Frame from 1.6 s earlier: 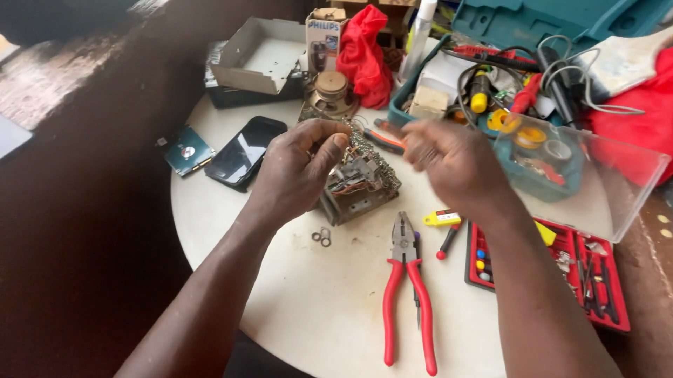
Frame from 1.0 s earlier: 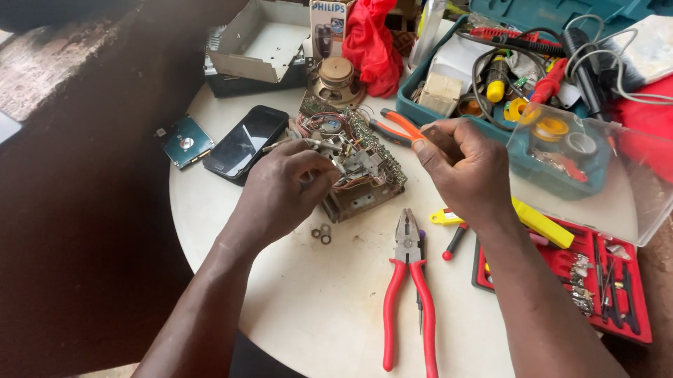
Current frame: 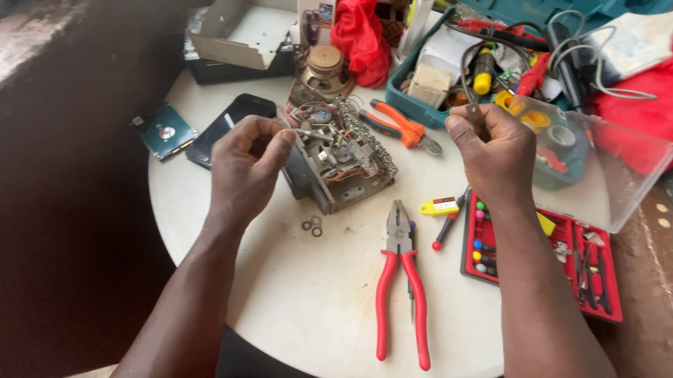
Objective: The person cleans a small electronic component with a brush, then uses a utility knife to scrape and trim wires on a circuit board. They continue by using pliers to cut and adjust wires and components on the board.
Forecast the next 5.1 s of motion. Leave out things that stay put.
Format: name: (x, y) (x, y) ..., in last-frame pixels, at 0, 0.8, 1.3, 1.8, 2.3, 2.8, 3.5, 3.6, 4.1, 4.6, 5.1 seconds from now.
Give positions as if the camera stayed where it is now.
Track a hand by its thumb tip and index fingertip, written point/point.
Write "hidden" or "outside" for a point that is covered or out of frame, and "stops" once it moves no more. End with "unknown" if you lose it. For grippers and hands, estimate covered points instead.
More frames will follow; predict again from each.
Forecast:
flat metal knife blade: (476, 121) (435, 144) (392, 152) (397, 149) (375, 180) (356, 180) (389, 158) (394, 155) (419, 139) (410, 148) (369, 167)
brass potentiometer with long metal shaft: (313, 135) (336, 136) (349, 133) (352, 134) (343, 128) (341, 128) (340, 127) (341, 126) (339, 136) (351, 148) (346, 152)
left hand: (290, 132)/(289, 139) (327, 145)/(330, 136) (338, 138)/(340, 129) (344, 140)/(345, 128) (335, 131)/(336, 121) (337, 131)/(337, 121) (332, 128)/(332, 121) (331, 129)/(331, 122) (337, 137)/(342, 129) (339, 145)/(344, 136) (333, 145)/(339, 141)
right hand: (454, 121)/(456, 112) (418, 142)/(416, 134) (369, 154)/(369, 138) (362, 147)/(371, 136) (370, 182)/(357, 173) (353, 183)/(345, 172) (386, 174)/(376, 158) (393, 166)/(386, 154) (386, 152)/(382, 137) (375, 155)/(373, 147) (363, 161)/(365, 149)

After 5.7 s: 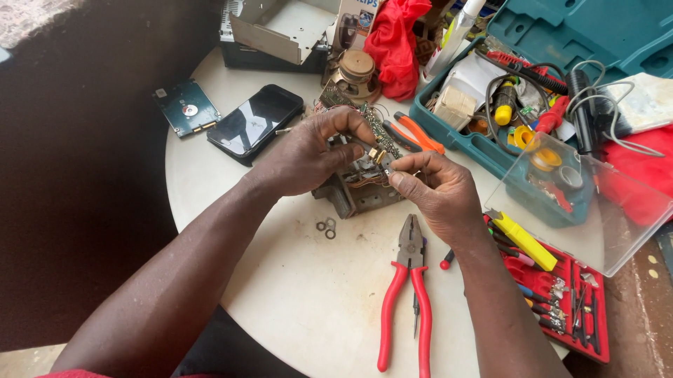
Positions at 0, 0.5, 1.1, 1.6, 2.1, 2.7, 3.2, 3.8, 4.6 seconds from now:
flat metal knife blade: (349, 189) (407, 196) (416, 183) hidden hidden hidden hidden (451, 158) (434, 187)
brass potentiometer with long metal shaft: (375, 154) (365, 161) (361, 160) (363, 172) (364, 170) (371, 156) (362, 154) (361, 140) (365, 133)
left hand: (366, 154)/(371, 145) (361, 154)/(367, 142) (359, 147)/(365, 137) (367, 164)/(370, 155) (353, 166)/(365, 155) (355, 148)/(366, 144) (353, 144)/(367, 139) (347, 134)/(359, 127) (348, 129)/(361, 121)
right hand: (392, 177)/(395, 163) (389, 182)/(392, 170) (387, 186)/(388, 174) (373, 180)/(368, 178) (390, 171)/(383, 168) (395, 168)/(387, 162) (389, 169)/(383, 165) (423, 165)/(413, 156) (420, 198)/(408, 185)

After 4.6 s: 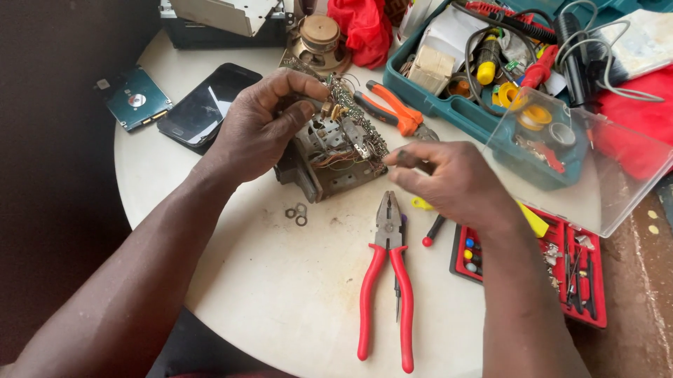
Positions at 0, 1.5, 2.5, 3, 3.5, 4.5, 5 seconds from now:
flat metal knife blade: (414, 162) (341, 191) (389, 201) (370, 173) (387, 166) (390, 155) (379, 155)
brass potentiometer with long metal shaft: (332, 109) (341, 112) (336, 113) (338, 114) (340, 120) (337, 123) (349, 134)
left hand: (313, 106)/(326, 95) (319, 108)/(328, 105) (319, 107)/(328, 107) (319, 107)/(328, 105) (319, 113)/(333, 109) (316, 115)/(331, 108) (328, 126)/(340, 114)
right hand: (400, 175)/(386, 161) (359, 188)/(341, 174) (391, 207)/(362, 197) (372, 175)/(352, 152) (382, 166)/(376, 155) (365, 152)/(361, 139) (352, 152)/(356, 142)

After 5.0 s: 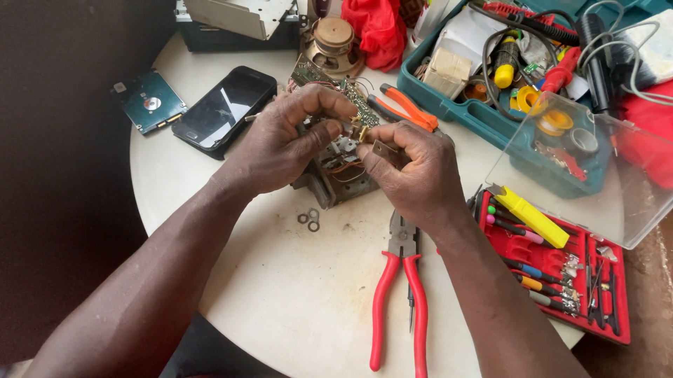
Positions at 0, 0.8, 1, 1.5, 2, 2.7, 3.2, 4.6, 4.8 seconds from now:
flat metal knife blade: (390, 154) (400, 148) (400, 153) (406, 143) (412, 133) (422, 130) (413, 132) (435, 128) (436, 128)
brass potentiometer with long metal shaft: (360, 132) (356, 138) (353, 138) (353, 146) (357, 148) (359, 150) (358, 153) (368, 157) (368, 157)
left hand: (340, 124)/(351, 113) (353, 137)/(345, 131) (360, 150)/(359, 128) (357, 166)/(365, 142) (353, 161)/(358, 151) (351, 159)/(350, 142) (354, 166)/(349, 149) (346, 164)/(345, 156) (344, 164)/(343, 161)
right hand: (362, 150)/(367, 141) (371, 145)/(372, 144) (367, 148)/(371, 144) (375, 150)/(361, 150) (377, 131)/(371, 132) (389, 129)/(380, 135) (382, 129)/(368, 133) (402, 148)/(391, 130) (400, 148)/(391, 127)

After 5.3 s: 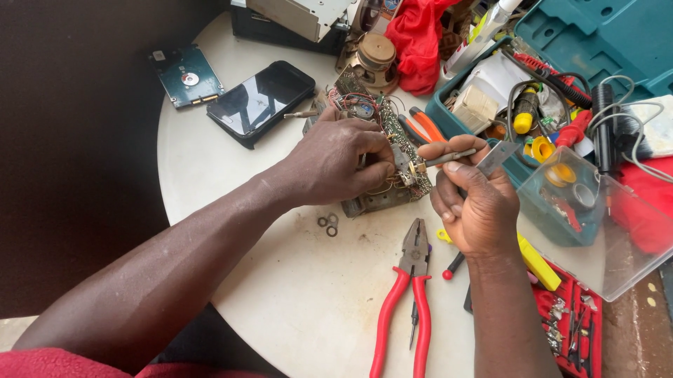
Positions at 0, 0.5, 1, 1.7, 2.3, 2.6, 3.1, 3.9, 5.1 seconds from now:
flat metal knife blade: (494, 159) (480, 156) (462, 159) (477, 163) (477, 163) (483, 166) (489, 172) hidden (423, 207)
brass potentiometer with long metal shaft: (416, 168) (410, 172) (409, 170) (416, 162) (418, 164) (416, 159) (428, 156) (422, 164) (409, 144)
left hand: (393, 168)/(388, 170) (395, 171)/(392, 171) (396, 162)/(397, 161) (398, 162)/(407, 149) (389, 157)/(403, 145) (388, 156)/(396, 145) (379, 151)/(387, 148) (409, 168)/(408, 162) (394, 142)/(401, 144)
right hand: (449, 166)/(452, 148) (442, 171)/(444, 147) (427, 167)/(430, 148) (435, 168)/(446, 152) (440, 162)/(455, 136) (437, 161)/(455, 140) (444, 155)/(462, 142) (436, 153)/(452, 140) (414, 212)/(403, 205)

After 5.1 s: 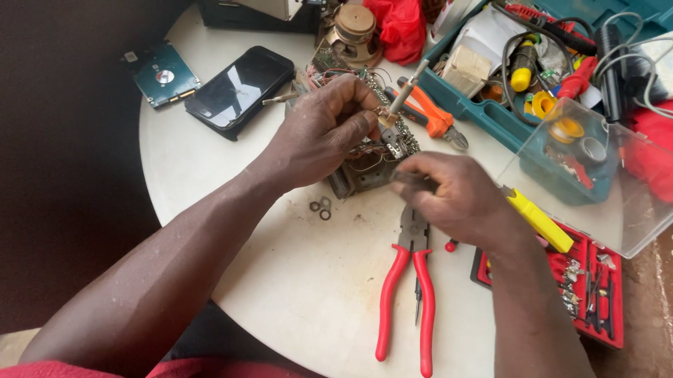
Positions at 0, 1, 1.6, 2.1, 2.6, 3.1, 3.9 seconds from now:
flat metal knife blade: (413, 182) hidden (483, 128) (418, 143) (440, 132) (459, 138) (457, 139)
brass potentiometer with long metal shaft: (388, 117) (377, 105) (370, 99) (371, 102) (371, 108) stops
small silver metal tuner block: (390, 140) (390, 140) (390, 140) (383, 137) (411, 133) (419, 139) (418, 145)
left hand: (372, 117)/(379, 118) (362, 104)/(362, 109) (356, 101)/(357, 105) (356, 105)/(356, 107) (352, 112)/(357, 113) (351, 115)/(355, 116) (350, 120)/(356, 116)
right hand: (405, 188)/(393, 182) (418, 188)/(414, 183) (451, 149)/(453, 146) (381, 159)/(397, 133) (416, 146)/(422, 137) (425, 154)/(448, 151) (426, 160)/(441, 156)

